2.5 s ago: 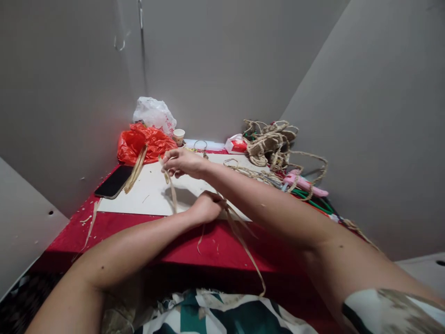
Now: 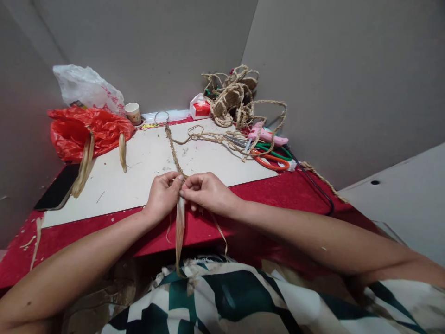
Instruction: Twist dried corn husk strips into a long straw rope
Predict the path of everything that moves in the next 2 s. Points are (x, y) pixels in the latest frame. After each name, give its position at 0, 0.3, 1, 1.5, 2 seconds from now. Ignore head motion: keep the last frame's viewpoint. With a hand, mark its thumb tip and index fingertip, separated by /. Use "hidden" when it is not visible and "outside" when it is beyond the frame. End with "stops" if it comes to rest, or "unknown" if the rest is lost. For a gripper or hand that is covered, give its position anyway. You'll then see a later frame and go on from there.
dried corn husk strip: (180, 225) (177, 229) (206, 206) (207, 230) (206, 207)
right hand: (181, 194)/(184, 197) (183, 195)/(186, 197) (288, 101)/(310, 111) (190, 206)/(198, 209) (215, 146)/(221, 148)

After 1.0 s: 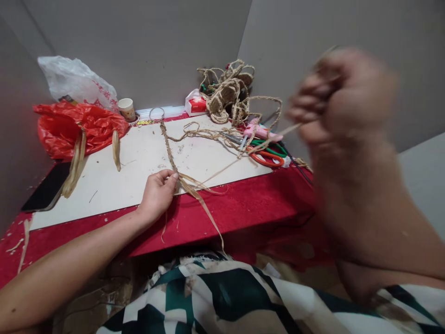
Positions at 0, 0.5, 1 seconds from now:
dried corn husk strip: (202, 204) (202, 229) (201, 205)
right hand: (283, 96)/(305, 106) (185, 205)/(193, 207) (210, 143)/(216, 145)

